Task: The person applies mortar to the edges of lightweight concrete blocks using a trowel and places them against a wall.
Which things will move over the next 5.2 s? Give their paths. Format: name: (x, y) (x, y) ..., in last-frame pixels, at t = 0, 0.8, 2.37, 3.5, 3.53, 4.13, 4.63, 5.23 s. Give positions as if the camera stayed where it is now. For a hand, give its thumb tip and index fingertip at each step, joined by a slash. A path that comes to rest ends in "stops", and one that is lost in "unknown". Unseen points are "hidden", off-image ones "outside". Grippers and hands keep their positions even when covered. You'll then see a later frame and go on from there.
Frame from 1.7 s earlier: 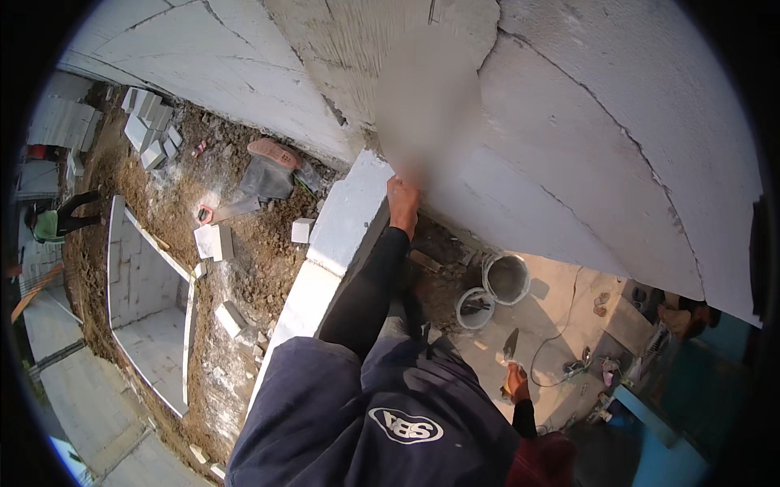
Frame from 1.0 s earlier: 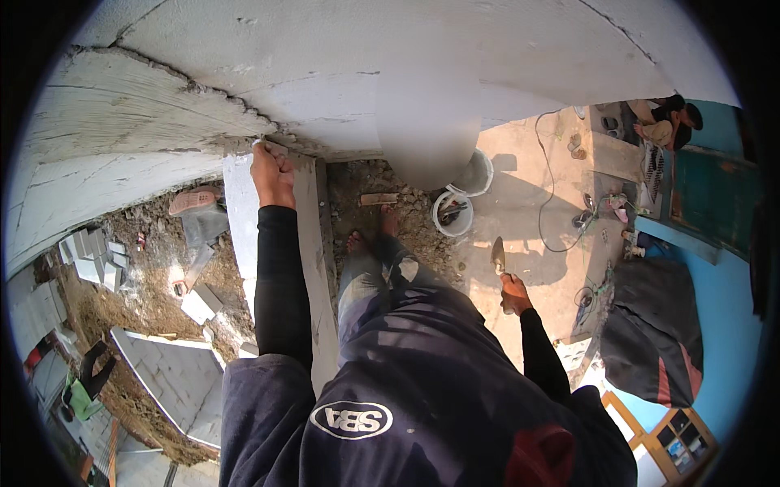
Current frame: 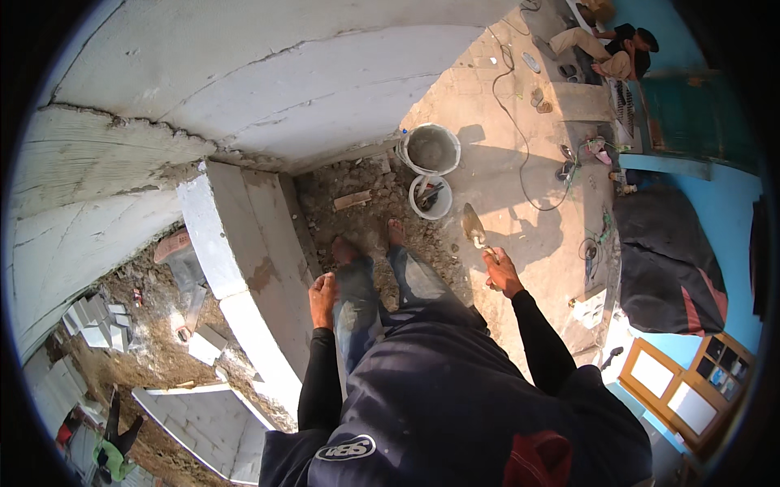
pointed trowel with wooden handle: (477, 231) (496, 186) (483, 197) (215, 248) (217, 251) (227, 218) (289, 200) (246, 217)
left hand: (328, 273)/(331, 273) (460, 335)/(461, 334) (485, 350)/(480, 347) (405, 394)/(394, 397) (388, 399)/(377, 402) (255, 375)/(248, 387) stops
right hand: (485, 255)/(486, 254) (499, 194)/(504, 192) (501, 197)/(503, 199) (251, 244)/(253, 232) (249, 246)/(252, 232) (268, 231)/(265, 214) (317, 213)/(309, 196) (283, 200)/(267, 189)

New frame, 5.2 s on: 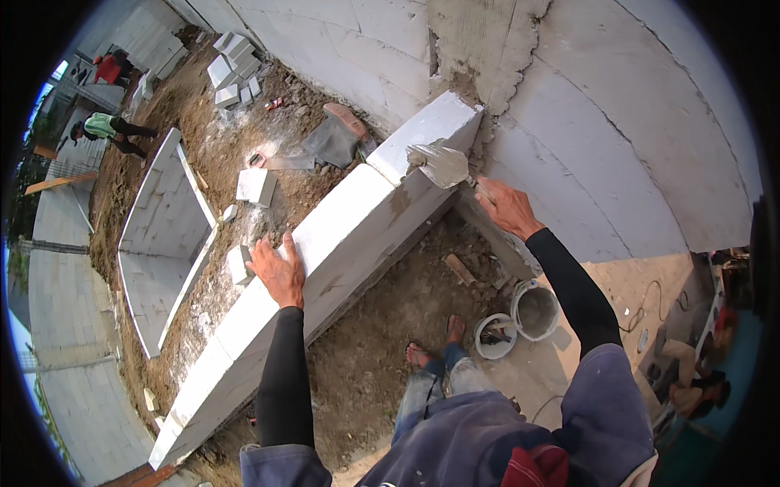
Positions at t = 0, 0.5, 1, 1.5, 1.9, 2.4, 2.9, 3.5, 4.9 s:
pointed trowel with wooden handle: (448, 169) (444, 233) (479, 182) (464, 150) (466, 147) (473, 185) (471, 186) (470, 190) (463, 145)
thin mason's string line: hidden hidden hidden hidden hidden (441, 124) (438, 124) (442, 156) (412, 137)
left hand: (288, 236)/(267, 237) (284, 236)/(268, 236) (273, 243)/(260, 242) (265, 246)/(252, 246) (394, 225)/(384, 203) (435, 173)/(441, 168) (438, 163)/(438, 161) (454, 165)/(455, 156) (418, 169)/(409, 166)
right hand: (480, 196)/(480, 178) (448, 272)/(452, 256) (482, 210)/(483, 200) (467, 172)/(477, 164) (468, 173)/(477, 162) (484, 211)/(481, 202) (483, 213)/(478, 203) (482, 215)/(478, 205) (469, 180)/(481, 168)

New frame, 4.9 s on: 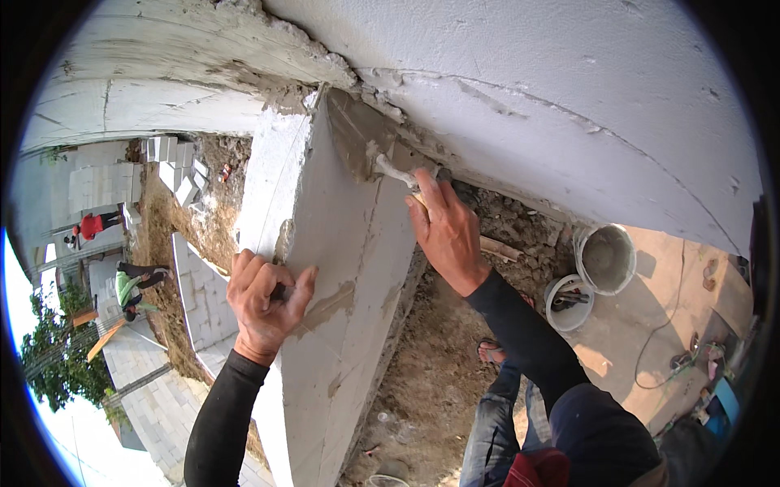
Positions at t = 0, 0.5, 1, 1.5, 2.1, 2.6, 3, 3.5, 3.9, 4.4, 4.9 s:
pointed trowel with wooden handle: (369, 153) (418, 192) (378, 156) (384, 163) (415, 209) (368, 198) (413, 198) (388, 159) (380, 169) (384, 152) (388, 148)
right hand: (414, 200)/(421, 172) (448, 228)/(449, 211) (406, 190)/(413, 175) (419, 201)/(423, 185) (435, 239)/(436, 242) (402, 227)/(378, 257) (450, 237)/(428, 258) (416, 196)/(423, 180) (414, 209)/(422, 194) (415, 193)/(421, 177) (418, 193)/(425, 176)

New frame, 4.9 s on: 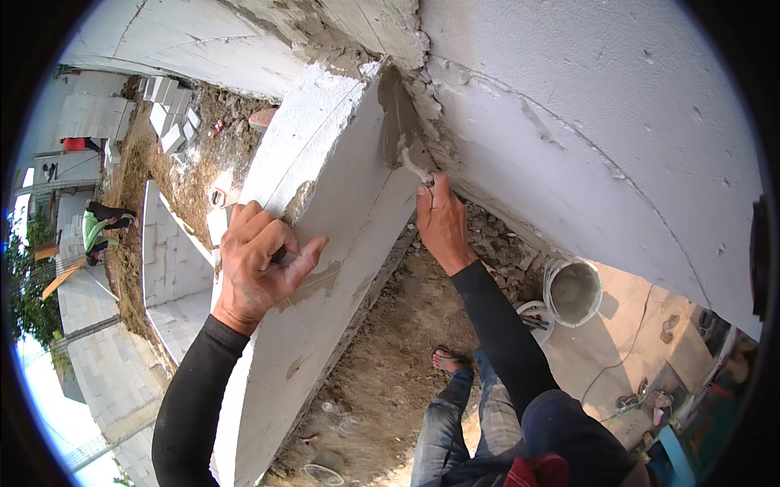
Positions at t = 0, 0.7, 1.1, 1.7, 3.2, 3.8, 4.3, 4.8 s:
pointed trowel with wooden handle: (402, 140) (526, 359) (560, 386) (534, 393) outside (328, 475) stops
thin mason's string line: (266, 202) (286, 301) hidden hidden hidden hidden (293, 456) (293, 456)
left hand: (314, 242)/(282, 255) (311, 227)/(272, 238) (452, 351)/(440, 339) outside outside outside outside outside
right hand: (421, 190)/(430, 176) (527, 375)/(531, 376) (560, 391)/(564, 389) (554, 385)/(563, 387) outside (331, 472)/(328, 465) (333, 478)/(326, 464) (441, 473)/(454, 468)

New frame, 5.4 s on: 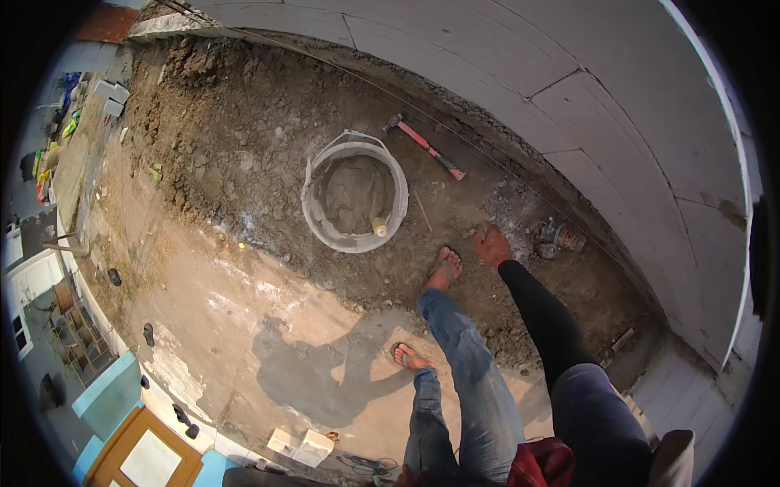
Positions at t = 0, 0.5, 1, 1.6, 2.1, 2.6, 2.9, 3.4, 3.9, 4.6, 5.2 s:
right hand: (472, 232)/(484, 221) (445, 191)/(452, 181) (525, 340)/(532, 332) (465, 408)/(471, 393) (428, 387)/(445, 358) (389, 363)/(409, 336) (301, 346)/(326, 322) (285, 336)/(311, 334) (73, 216)/(84, 200) (122, 222)/(129, 219) (63, 145)/(69, 137)

